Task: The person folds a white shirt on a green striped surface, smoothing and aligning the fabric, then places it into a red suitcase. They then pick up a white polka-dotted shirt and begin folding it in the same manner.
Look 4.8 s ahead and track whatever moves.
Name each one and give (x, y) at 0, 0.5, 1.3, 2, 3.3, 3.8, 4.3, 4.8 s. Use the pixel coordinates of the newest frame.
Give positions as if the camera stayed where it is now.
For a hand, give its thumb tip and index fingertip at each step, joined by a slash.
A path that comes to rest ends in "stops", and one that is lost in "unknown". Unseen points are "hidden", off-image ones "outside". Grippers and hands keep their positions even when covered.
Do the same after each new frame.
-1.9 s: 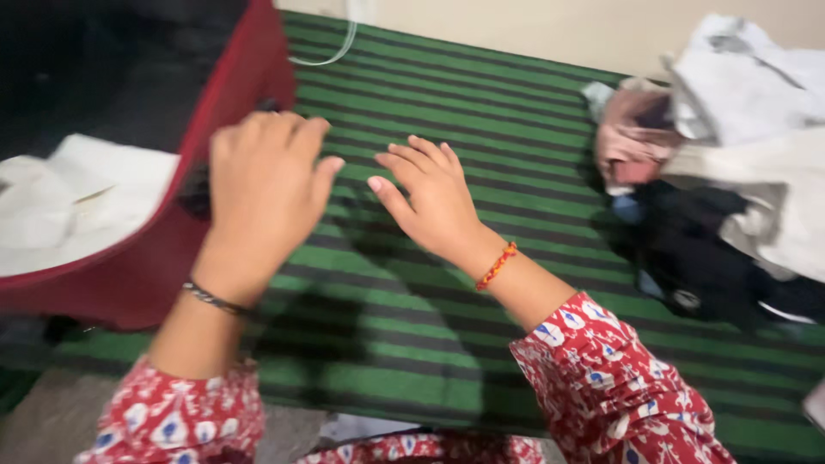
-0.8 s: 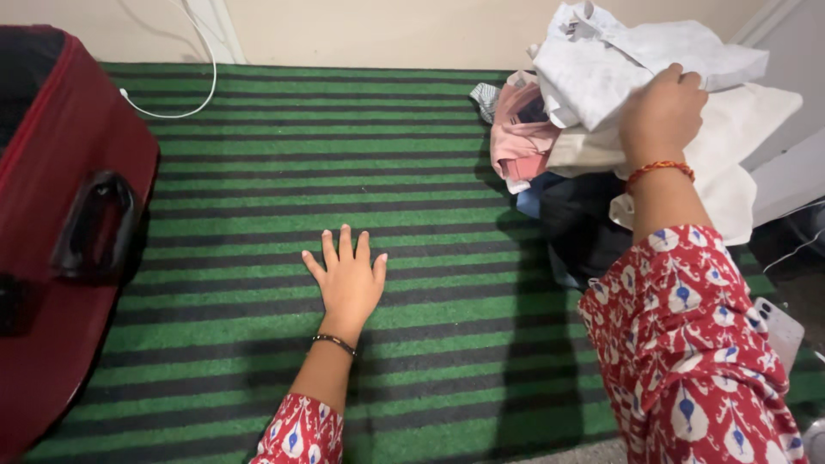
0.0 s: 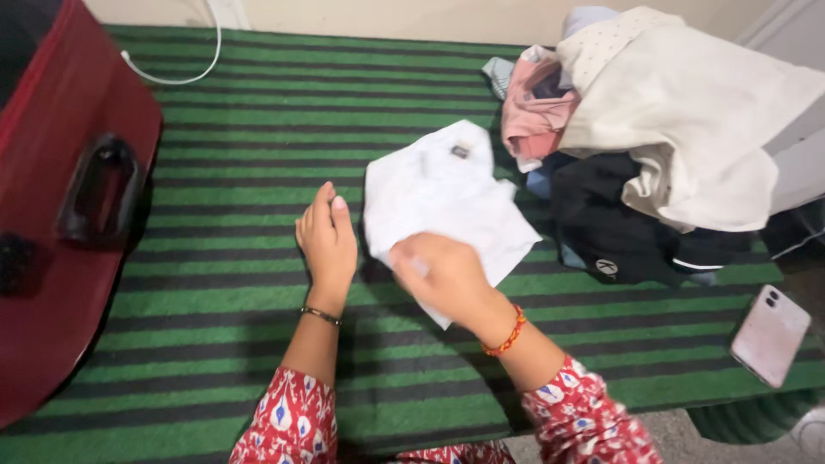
white collared shirt: (445, 213) (435, 223) (395, 195) (424, 199) hidden hidden hidden hidden
bunch of cream and black garments: (664, 161) (664, 161) (664, 161) (664, 161) (656, 151) (435, 183) (467, 142) (483, 116)
white polka-dotted shirt: (599, 45) (599, 45) (599, 45) (599, 45) (599, 45) (650, 55) (656, 97) (761, 151)
left hand: (342, 202)/(331, 186) (385, 223)/(370, 198) (316, 180)/(310, 187) (431, 219)/(428, 202) (590, 122)/(584, 110) (357, 165)/(352, 159) (426, 114)/(394, 88) unknown
right hand: (400, 263)/(402, 256) (477, 262)/(485, 217) (462, 248)/(490, 203) (425, 259)/(452, 206) (737, 84)/(774, 80) (628, 121)/(699, 81) (707, 154)/(711, 146) (766, 168)/(790, 163)

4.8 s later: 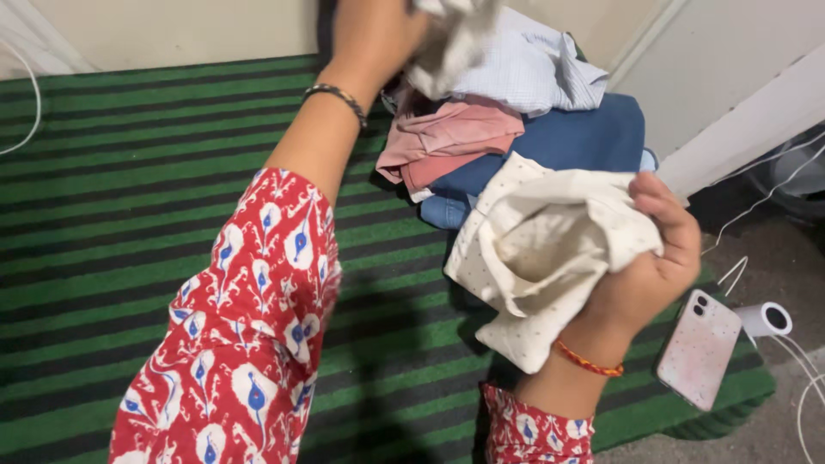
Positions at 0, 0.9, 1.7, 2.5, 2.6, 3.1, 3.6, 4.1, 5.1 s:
bunch of cream and black garments: (333, 190) (304, 185) stops
white polka-dotted shirt: (548, 245) (312, 175) (235, 258) (210, 307) (201, 310) (205, 309) (235, 344) (242, 346) (224, 351)
right hand: (623, 211)/(642, 206) (415, 232)/(406, 215) (386, 319)/(386, 300) (375, 373)/(380, 353) (372, 385)/(377, 374) (397, 329)/(385, 309) (377, 334)/(382, 288) (425, 276)/(428, 244) (525, 354)/(522, 351)

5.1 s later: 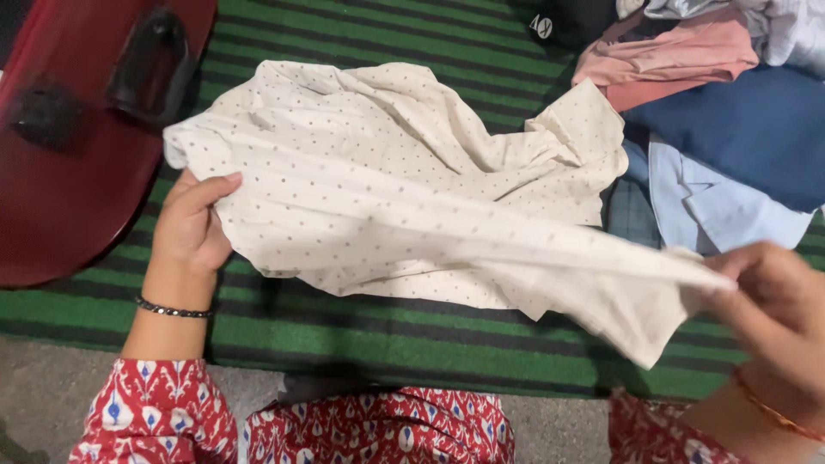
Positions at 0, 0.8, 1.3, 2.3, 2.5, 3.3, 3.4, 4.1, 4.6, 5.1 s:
white polka-dotted shirt: (412, 193) (403, 168) (406, 168) (518, 30) (667, 0) (422, 135) (418, 145) (380, 181) (392, 188) (398, 179)
left hand: (237, 179)/(239, 132) (228, 160)/(221, 117) (325, 207)/(254, 164) (251, 1)/outside outside (229, 211)/(193, 169) (219, 224)/(184, 180) (222, 173)/(195, 169) (172, 170)/(168, 170) (183, 194)/(178, 208)
right hand: (699, 287)/(694, 284) (629, 217)/(636, 200) (589, 246)/(596, 229) (734, 116)/(729, 103) (762, 119)/(753, 106) (652, 282)/(642, 268) (646, 297)/(635, 282) (578, 275)/(572, 257) (616, 218)/(627, 204) (588, 318)/(618, 336)

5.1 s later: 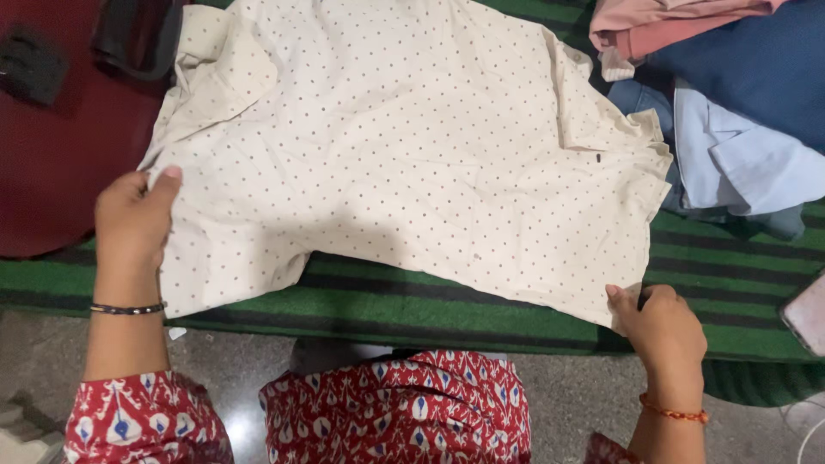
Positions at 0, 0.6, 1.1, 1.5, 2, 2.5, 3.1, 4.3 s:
white polka-dotted shirt: (406, 148) (406, 149) (418, 121) (408, 120) (416, 117) (448, 110) (428, 102) (404, 74)
left hand: (181, 173)/(178, 189) (153, 146)/(162, 153) (230, 89)/(235, 80) (239, 173)/(216, 158) (212, 177)/(201, 171) outside outside (268, 87)/(262, 59)
right hand: (611, 290)/(643, 307) (676, 260)/(677, 243) (661, 215)/(658, 190) (544, 204)/(542, 183) (435, 192)/(434, 175) (430, 196)/(431, 173) (329, 29)/(303, 37) (485, 82)/(501, 81)

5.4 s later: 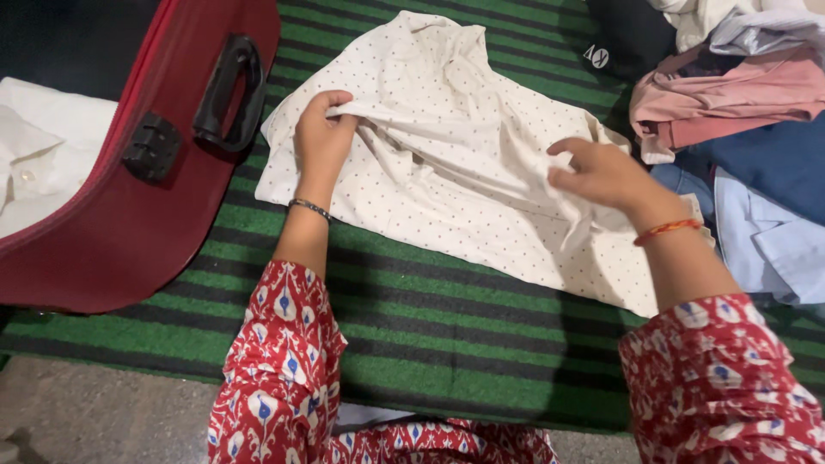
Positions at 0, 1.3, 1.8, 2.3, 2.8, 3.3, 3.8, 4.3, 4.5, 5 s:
white polka-dotted shirt: (464, 161) (452, 167) (464, 183) (466, 178) (467, 175) (468, 185) (470, 180) (470, 186) (462, 182) (461, 179)
left hand: (355, 107)/(348, 95) (304, 137)/(304, 125) (316, 171)/(319, 141) (330, 163)/(330, 155) (324, 173)/(331, 164) (323, 159)/(322, 161) (378, 184)/(373, 166) (308, 161)/(246, 147) (295, 148)/(234, 153) (281, 153)/(277, 142)
right hand: (555, 178)/(554, 153) (659, 180)/(647, 163) (565, 258)/(568, 218) (631, 222)/(636, 205) (565, 257)/(599, 263) (622, 234)/(647, 216) (544, 255)/(558, 232) (607, 268)/(626, 260) (661, 285)/(706, 296) (650, 284)/(673, 291)

